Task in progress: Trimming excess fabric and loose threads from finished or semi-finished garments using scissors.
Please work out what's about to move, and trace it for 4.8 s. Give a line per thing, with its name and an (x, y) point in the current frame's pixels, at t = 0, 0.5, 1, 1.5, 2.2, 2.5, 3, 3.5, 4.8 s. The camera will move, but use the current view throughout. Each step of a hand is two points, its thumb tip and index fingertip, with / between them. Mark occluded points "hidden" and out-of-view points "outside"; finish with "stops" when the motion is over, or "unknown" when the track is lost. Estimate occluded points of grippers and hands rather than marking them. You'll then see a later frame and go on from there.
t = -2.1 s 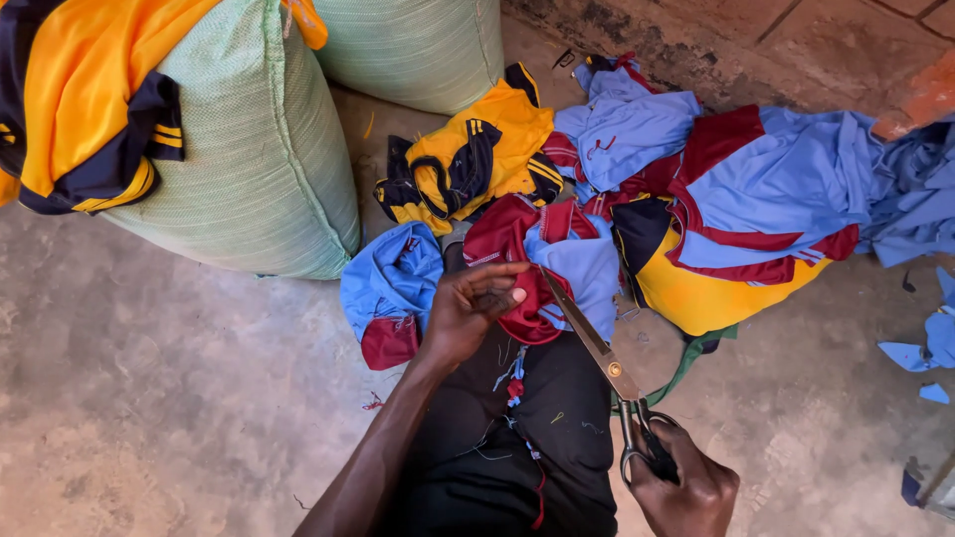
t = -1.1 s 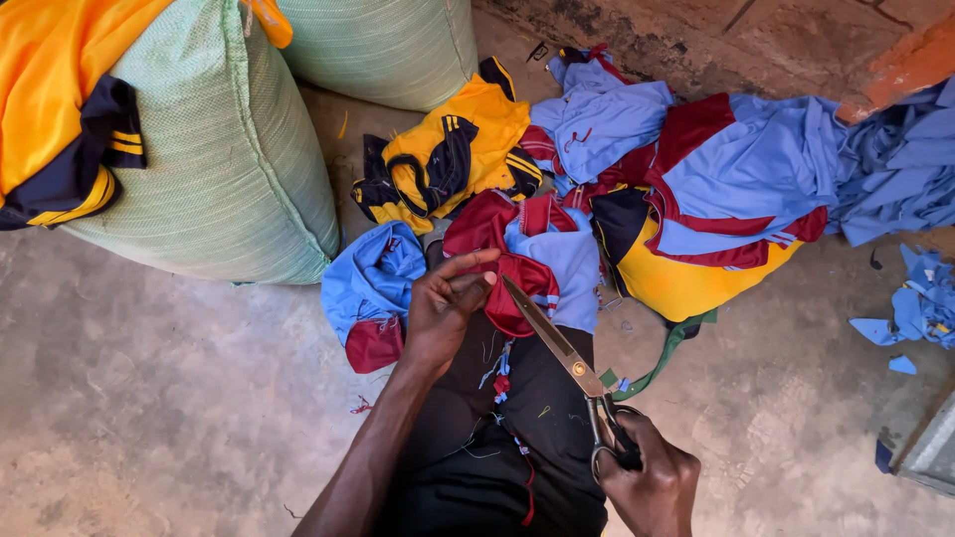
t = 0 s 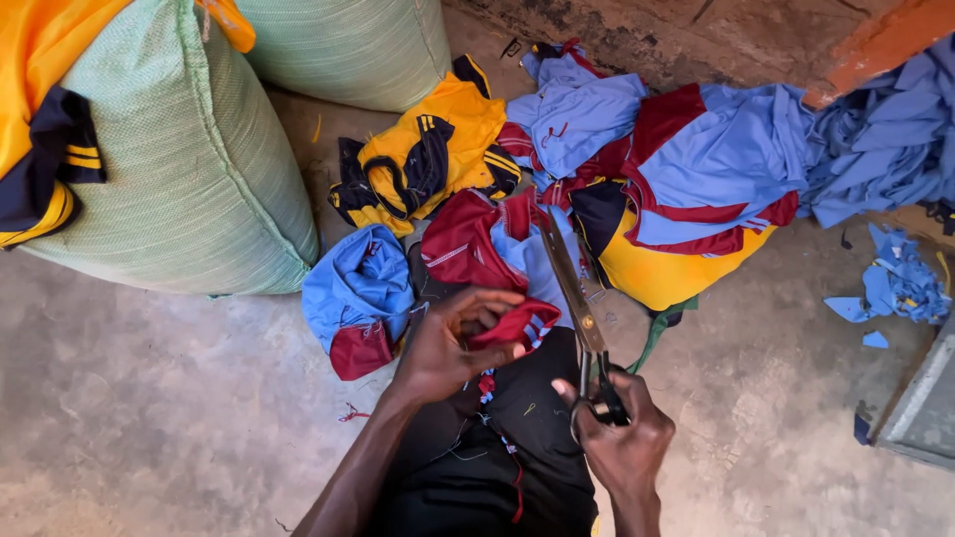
large black-handled scissors: (586, 324) (561, 292) (552, 321) (579, 326) (602, 267) (781, 135) outside (669, 161) (549, 311)
light blue and maroon shirt: (504, 261) (495, 259) (489, 259) (490, 256) (498, 259) (590, 171) (570, 130) (501, 263) (500, 267)
left hand: (520, 351)/(520, 303) (407, 299)/(412, 303) (399, 279)/(383, 272) (356, 262)/(333, 249) (518, 182)/(517, 181) (647, 41)/(646, 46) outside (470, 205)/(461, 168) (473, 237)/(475, 236)
right hand: (561, 389)/(601, 379) (558, 359)/(569, 343) (554, 385)/(572, 370) (577, 390)/(596, 375) (600, 331)/(619, 321) (702, 217)/(752, 221) (646, 84)/(705, 46) (655, 240)/(688, 236) (593, 378)/(598, 345)

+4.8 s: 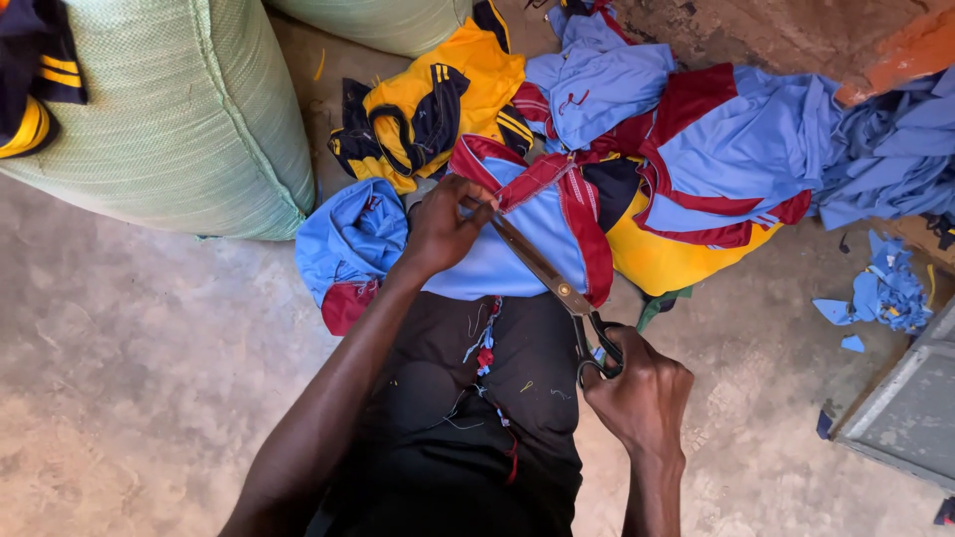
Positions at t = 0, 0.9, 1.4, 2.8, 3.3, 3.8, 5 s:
large black-handled scissors: (564, 291) (587, 295) (592, 283) (596, 268) (583, 261) (616, 175) (613, 272)
light blue and maroon shirt: (515, 239) (513, 241) (513, 247) (507, 243) (503, 243) (506, 239) (523, 266)
left hand: (493, 205)/(495, 204) (529, 184)/(513, 171) (535, 165)/(530, 162) (515, 190)/(522, 177) (500, 177)/(509, 161) (482, 166)/(476, 166) (438, 307)/(451, 284)
right hand: (601, 363)/(610, 332) (614, 366)/(623, 345) (612, 360)/(631, 329) (617, 343)/(633, 314) (607, 329)/(621, 310) (601, 239)/(628, 233) (612, 332)/(615, 319)

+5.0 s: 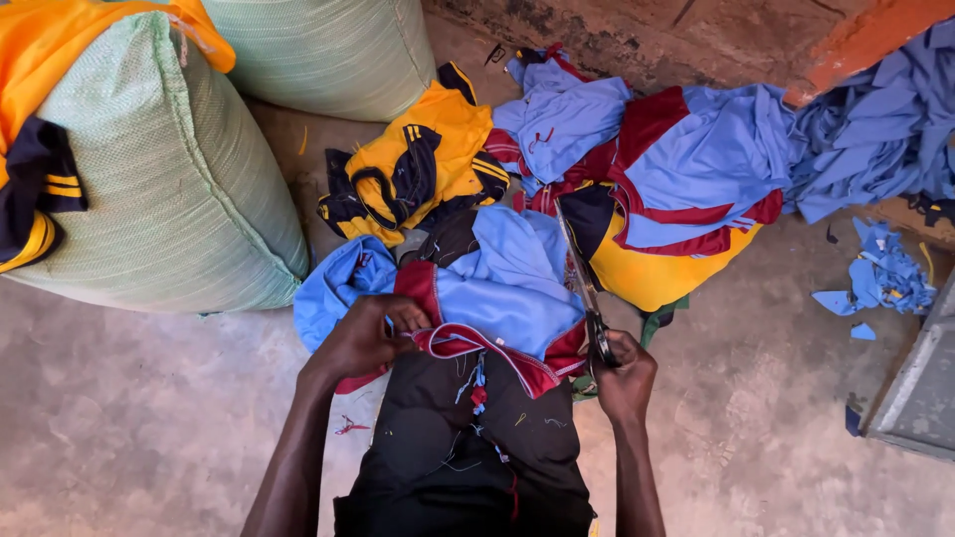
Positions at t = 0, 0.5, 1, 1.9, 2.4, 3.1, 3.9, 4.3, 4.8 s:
large black-handled scissors: (586, 292) (586, 282) (848, 214) (631, 319) (611, 303) (558, 244) (527, 350) (533, 349) (519, 350)
light blue and maroon shirt: (500, 298) (472, 267) (476, 260) (481, 254) (490, 253) (465, 265) (475, 270) (481, 269) (462, 269)
left hand: (418, 348)/(428, 325) (287, 136)/(285, 140) unknown
right hand: (595, 350)/(595, 337) (559, 399)/(579, 375) (663, 311)/(719, 325) (610, 374)/(628, 377) (589, 346)/(609, 351) (522, 320)/(544, 312) (523, 406)/(546, 416) (536, 402)/(554, 407) (554, 420)/(556, 397)

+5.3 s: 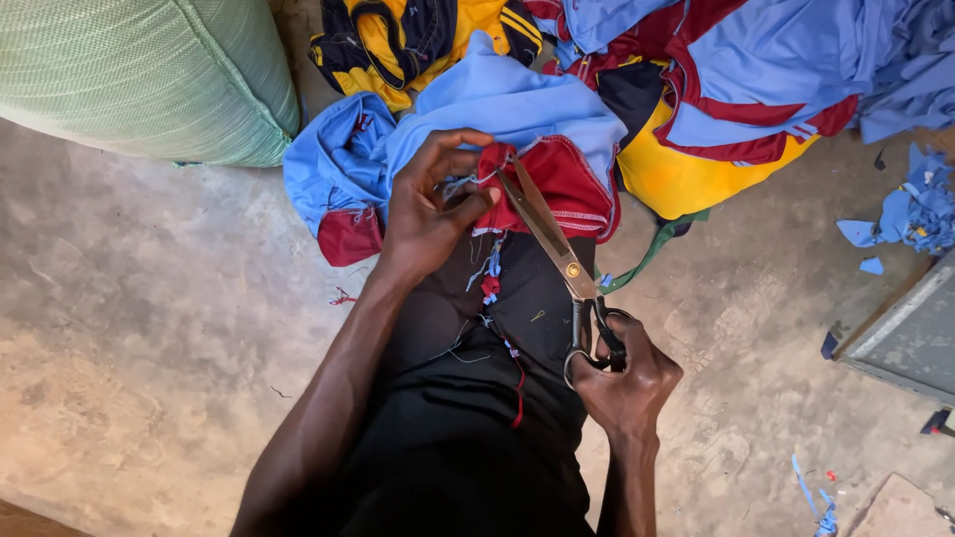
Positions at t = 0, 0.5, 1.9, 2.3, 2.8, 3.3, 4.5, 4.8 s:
large black-handled scissors: (571, 270) (584, 278) (595, 264) (597, 250) (592, 254) (586, 265) (586, 277) (601, 271)
light blue and maroon shirt: (507, 143) (512, 144) (521, 133) (542, 137) (534, 137) (526, 136) stops
left hand: (501, 191)/(483, 142) (510, 187)/(506, 167) (536, 152)/(523, 166) (551, 134)/(524, 166) (546, 137)/(513, 169) (530, 151)/(500, 186) (531, 167)/(502, 196) (517, 163)/(500, 193)
right hand: (600, 347)/(605, 331) (613, 362)/(618, 333) (609, 343)/(629, 326) (612, 339)/(622, 322) (609, 330)/(615, 328) (606, 347)/(614, 339) (605, 364)/(621, 339) (587, 329)/(615, 340)

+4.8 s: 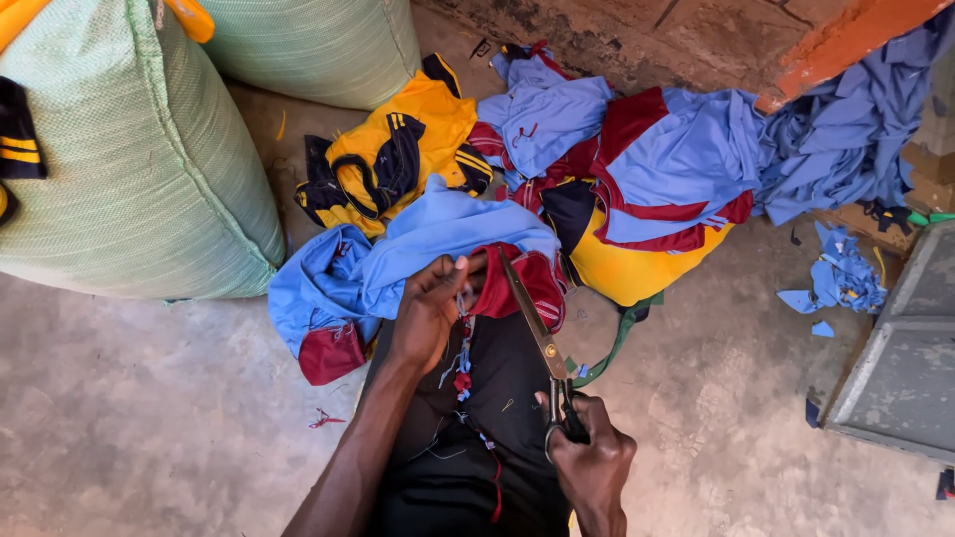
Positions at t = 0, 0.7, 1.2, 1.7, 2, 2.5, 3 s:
left hand: (461, 268)/(451, 292) (451, 258)/(463, 263) (472, 271)/(475, 265) (480, 290)/(471, 249) (489, 304)/(486, 256) (484, 309)/(482, 240) (485, 295)/(478, 252)
right hand: (546, 405)/(571, 412) (584, 442)/(586, 416) (589, 442)/(589, 415) (584, 428)/(584, 405) (578, 428)/(581, 406) (574, 418)/(585, 401) (522, 425)/(566, 425)

